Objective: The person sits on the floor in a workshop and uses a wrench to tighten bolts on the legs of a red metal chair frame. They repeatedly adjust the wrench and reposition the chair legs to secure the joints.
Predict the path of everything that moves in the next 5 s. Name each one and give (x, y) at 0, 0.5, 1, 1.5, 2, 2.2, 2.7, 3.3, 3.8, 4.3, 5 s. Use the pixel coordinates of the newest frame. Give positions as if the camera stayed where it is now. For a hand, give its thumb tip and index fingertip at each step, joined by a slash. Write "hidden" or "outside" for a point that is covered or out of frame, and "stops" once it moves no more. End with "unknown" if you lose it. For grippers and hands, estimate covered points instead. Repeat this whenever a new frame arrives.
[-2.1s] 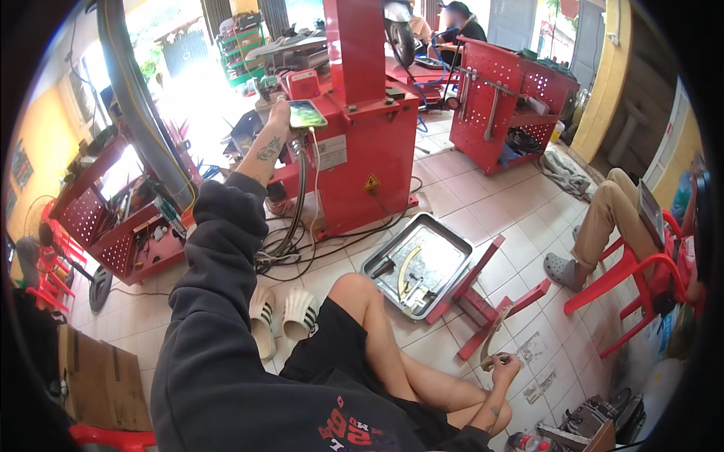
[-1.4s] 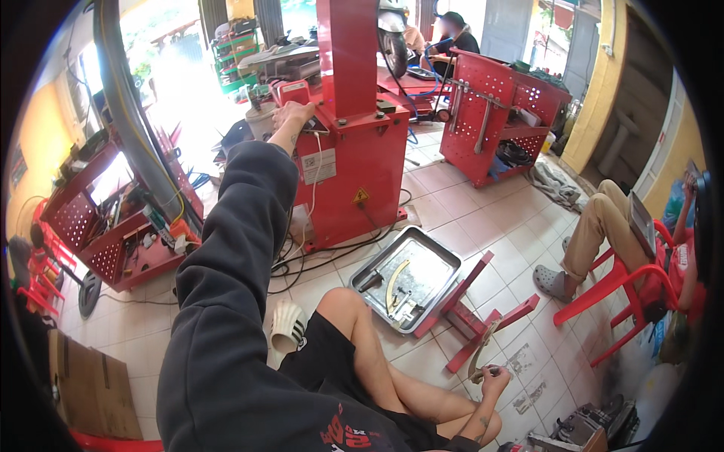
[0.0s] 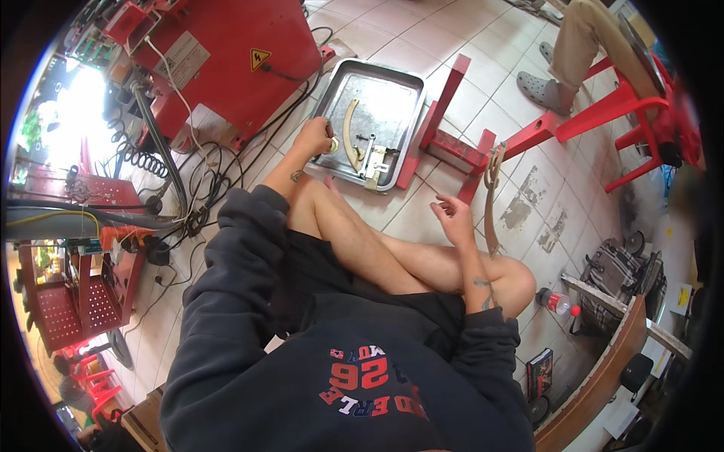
silver wrench: (368, 156) (368, 156) (368, 156) (368, 156) (368, 156) (368, 156) (362, 148) (354, 137) (418, 189) (416, 194) (427, 190)
left hand: (329, 141)/(330, 136) (333, 149)/(332, 138) (325, 117)/(320, 133) (278, 179)/(275, 174) (296, 168)/(295, 163) (328, 133)/(327, 132) (374, 160)/(374, 162) (361, 147)/(358, 137) (423, 181)/(415, 156) (407, 170)/(406, 176) (410, 179)/(411, 180)
right hand: (433, 206)/(438, 197) (442, 211)/(442, 206) (484, 207)/(492, 207) (453, 210)/(466, 207) (473, 212)/(480, 216) (473, 212)/(479, 224) (467, 214)/(478, 223) (460, 206)/(469, 207) (420, 197)/(415, 192) (421, 207)/(424, 208) (443, 198)/(440, 197)

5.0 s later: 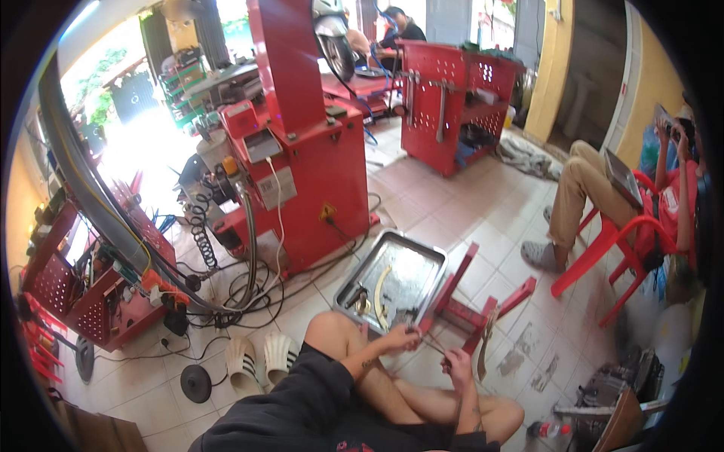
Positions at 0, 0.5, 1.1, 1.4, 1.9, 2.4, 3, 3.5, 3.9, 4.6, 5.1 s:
silver wrench: (433, 346) (473, 369) (498, 331) hidden hidden hidden hidden hidden hidden (498, 327) (497, 335)
left hand: (420, 337)/(421, 338) (465, 322)/(463, 314) (506, 315)/(497, 310) (509, 312)/(499, 307) (507, 311)/(498, 301) (506, 311)/(498, 305) (505, 311)/(500, 305) (503, 311)/(498, 305) (504, 314)/(500, 306) (498, 319)/(497, 311) (508, 314)/(498, 304)
right hand: (445, 353)/(443, 353) (474, 362)/(468, 356) (499, 323)/(507, 308) (497, 324)/(501, 310) (494, 320)/(498, 307) (498, 325)/(498, 321) (501, 336)/(486, 341) (488, 331)/(482, 339) (528, 268)/(523, 275) (494, 338)/(503, 322) (489, 337)/(499, 322)

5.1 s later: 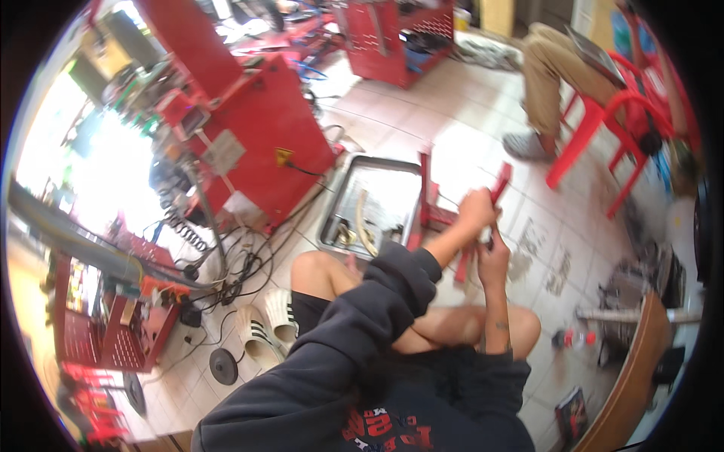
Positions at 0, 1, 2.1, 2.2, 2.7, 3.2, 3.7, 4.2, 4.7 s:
silver wrench: (492, 235) (486, 228) hidden hidden (495, 236) (492, 242) (496, 237) (500, 231) (505, 225)
right hand: (483, 239)/(491, 221) (484, 240)/(490, 220) (478, 238)/(479, 221) (493, 235)/(482, 224) (493, 239)/(499, 221) (488, 245)/(483, 236) (494, 239)/(480, 248) (513, 165)/(507, 167) (504, 225)/(507, 216)

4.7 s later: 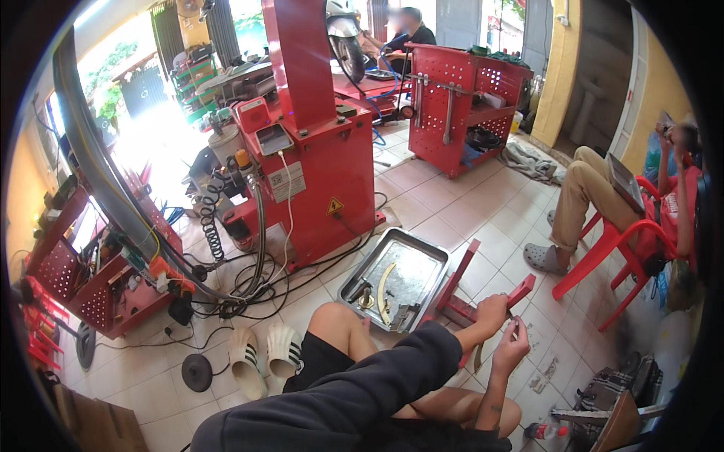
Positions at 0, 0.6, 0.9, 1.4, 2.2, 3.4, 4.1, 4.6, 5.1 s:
silver wrench: (515, 324) (506, 325) (501, 325) (501, 334) (512, 323) (498, 340) (523, 308) (537, 287) (534, 289)
right hand: (514, 324)/(518, 317) (506, 331)/(509, 324) (499, 329)/(504, 321) (502, 336)/(498, 332) (517, 322)/(520, 315) (505, 337)/(490, 337) (520, 280)/(516, 280) (540, 282)/(544, 272) (534, 285)/(535, 279)

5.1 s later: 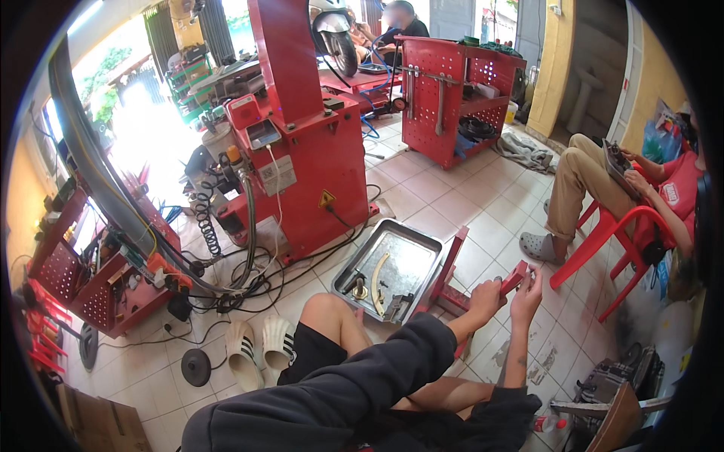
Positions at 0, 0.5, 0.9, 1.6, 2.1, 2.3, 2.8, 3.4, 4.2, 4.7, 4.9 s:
silver wrench: (528, 277) (484, 332) (502, 332) (487, 331) stops
left hand: (501, 297)/(496, 288) (499, 303)/(492, 293) (495, 289)/(491, 288) (493, 284)/(488, 289) (490, 294)/(491, 295) (489, 293)/(490, 292) (494, 291)/(494, 292) (492, 286)/(487, 290) (493, 283)/(482, 296) (493, 288)/(491, 293) (487, 292)/(489, 297)
right hand: (528, 272)/(530, 267) (479, 332)/(493, 321) (528, 319)/(523, 318) (504, 295)/(498, 303) stops

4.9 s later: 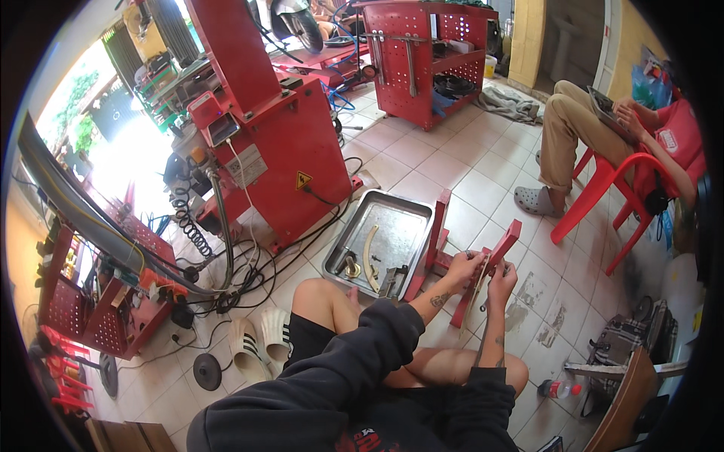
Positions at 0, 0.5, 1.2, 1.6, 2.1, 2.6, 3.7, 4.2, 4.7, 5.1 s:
silver wrench: (488, 299) (487, 300) (510, 298) (437, 320) (465, 339) (481, 350) (470, 350) stops
curved slotted metal arm: (473, 294) (473, 295) (448, 312) (448, 312) hidden hidden hidden hidden hidden hidden
small bolt: hidden hidden (456, 279) (404, 308) hidden hidden hidden hidden hidden hidden
left hand: (483, 255)/(486, 260) (488, 254)/(487, 264) (466, 279)/(467, 283) (409, 304)/(415, 311) (395, 266)/(394, 275) (381, 256)/(379, 260) (249, 127)/(218, 118) (254, 128)/(227, 127) (242, 125)/(212, 119) (243, 122)/(214, 121)
right hand: (502, 256)/(497, 266) (502, 259)/(497, 263) (532, 270)/(527, 271) (434, 315)/(436, 311) (466, 308)/(460, 307) (494, 315)/(485, 316) (489, 314)/(480, 311) (492, 316)/(483, 314) (484, 315)/(476, 313) (486, 314)/(477, 314)

